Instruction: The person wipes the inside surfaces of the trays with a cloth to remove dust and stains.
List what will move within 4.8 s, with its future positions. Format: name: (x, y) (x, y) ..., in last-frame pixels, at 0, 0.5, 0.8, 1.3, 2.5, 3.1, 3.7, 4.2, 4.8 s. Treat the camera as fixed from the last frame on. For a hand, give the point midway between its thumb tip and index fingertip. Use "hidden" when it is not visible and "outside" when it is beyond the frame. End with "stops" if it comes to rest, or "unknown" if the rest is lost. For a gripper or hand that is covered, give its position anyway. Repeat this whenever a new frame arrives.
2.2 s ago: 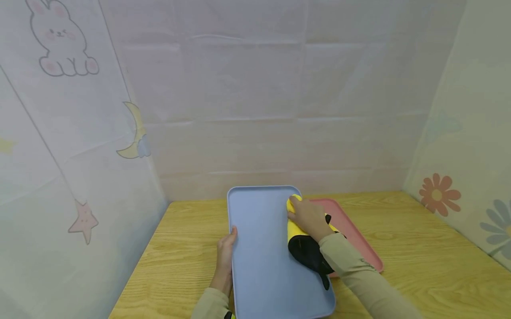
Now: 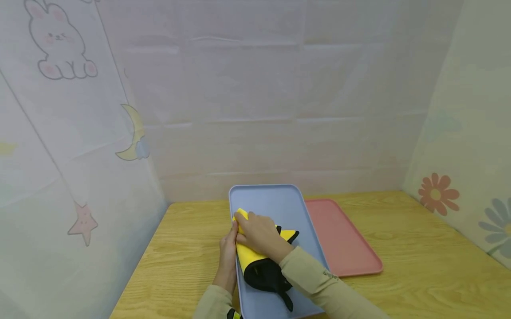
blue plastic tray: (276, 245) (272, 244) (270, 245) (265, 244) (270, 245) (269, 244) (270, 244) (267, 244) (262, 245)
yellow and black cloth: (263, 255) (272, 248) (289, 243) (306, 243) (272, 257) (257, 268) (267, 262) (288, 255) (311, 252)
left hand: (246, 223) (243, 226) (239, 227) (235, 226) (241, 222) (239, 224) (240, 224) (238, 225) (235, 224)
right hand: (241, 227) (256, 221) (274, 217) (293, 216) (254, 227) (239, 238) (249, 234) (272, 228) (295, 226)

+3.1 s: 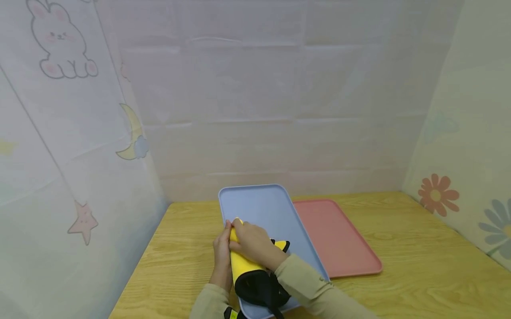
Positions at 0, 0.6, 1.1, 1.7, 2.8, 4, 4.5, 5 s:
yellow and black cloth: (255, 268) (265, 261) (286, 255) (309, 252) (277, 268) (271, 274) (293, 266) (314, 263)
right hand: (237, 237) (247, 233) (271, 227) (293, 226) (258, 240) (249, 252) (274, 244) (296, 240)

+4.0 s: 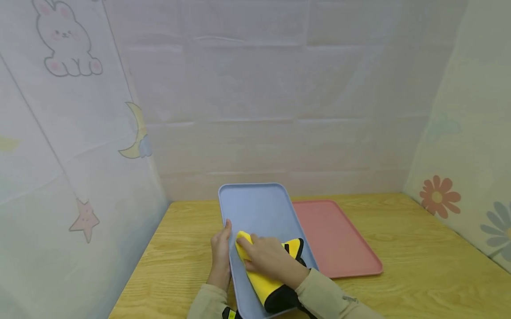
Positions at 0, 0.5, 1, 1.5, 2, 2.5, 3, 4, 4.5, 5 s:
blue plastic tray: (265, 245) (260, 244) (256, 243) (257, 243) (257, 244) (259, 244) (261, 243) (259, 241) (255, 240) (253, 241)
yellow and black cloth: (269, 275) (292, 266) (313, 264) (310, 266) (293, 274) (273, 284) (264, 286) (266, 291) (289, 283) (312, 278)
left hand: (238, 225) (236, 224) (232, 223) (232, 223) (234, 224) (236, 222) (234, 222) (229, 220) stops
right hand: (248, 252) (273, 244) (295, 240) (292, 242) (273, 249) (252, 260) (241, 269) (243, 279) (268, 260) (295, 253)

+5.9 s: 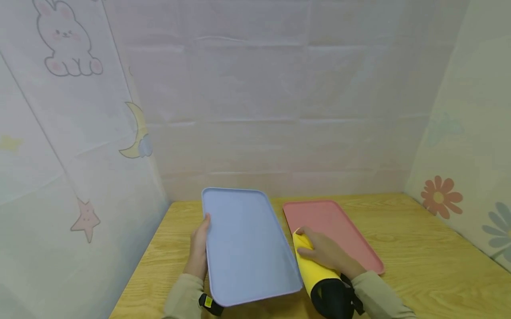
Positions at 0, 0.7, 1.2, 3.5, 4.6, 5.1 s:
blue plastic tray: (246, 241) (233, 238) (230, 242) (232, 246) (236, 243) (236, 243)
yellow and black cloth: (322, 275) (326, 277) (328, 277) (326, 283) (327, 285) (330, 279)
left hand: (216, 219) (206, 214) (205, 218) (201, 235) (206, 230) (234, 217)
right hand: (302, 243) (308, 243) (308, 244) (306, 253) (306, 254) (312, 244)

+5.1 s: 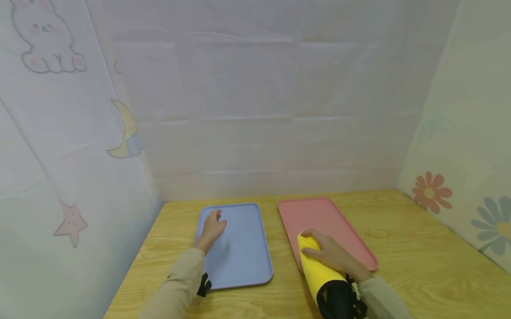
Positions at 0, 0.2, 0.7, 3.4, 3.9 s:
pink plastic tray: (325, 234) (325, 234) (325, 234) hidden (299, 234)
yellow and black cloth: (325, 277) (327, 278) (326, 281) (335, 284) (333, 277)
left hand: (228, 217) (245, 219) (277, 231) unknown
right hand: (307, 243) (310, 243) (310, 245) (318, 248) (317, 239)

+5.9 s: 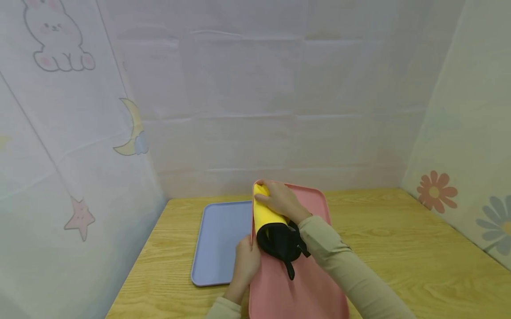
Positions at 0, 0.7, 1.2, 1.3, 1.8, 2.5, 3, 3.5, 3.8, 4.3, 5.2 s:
pink plastic tray: (295, 249) (295, 250) (285, 246) (284, 246) (282, 244) (285, 246) (290, 246) (298, 250) (298, 251) (295, 251) (284, 250)
yellow and black cloth: (275, 224) (280, 225) (295, 223) (298, 223) (306, 224) (302, 226) (287, 226) (274, 229) (276, 231) (283, 229) (316, 234)
left hand: (262, 243) (261, 243) (253, 240) (252, 240) (249, 239) (254, 241) (259, 241) (264, 249) (261, 247) (260, 243) (252, 241)
right hand: (260, 190) (267, 191) (287, 191) (290, 191) (301, 191) (295, 193) (278, 192) (260, 194) (260, 198) (269, 195) (305, 203)

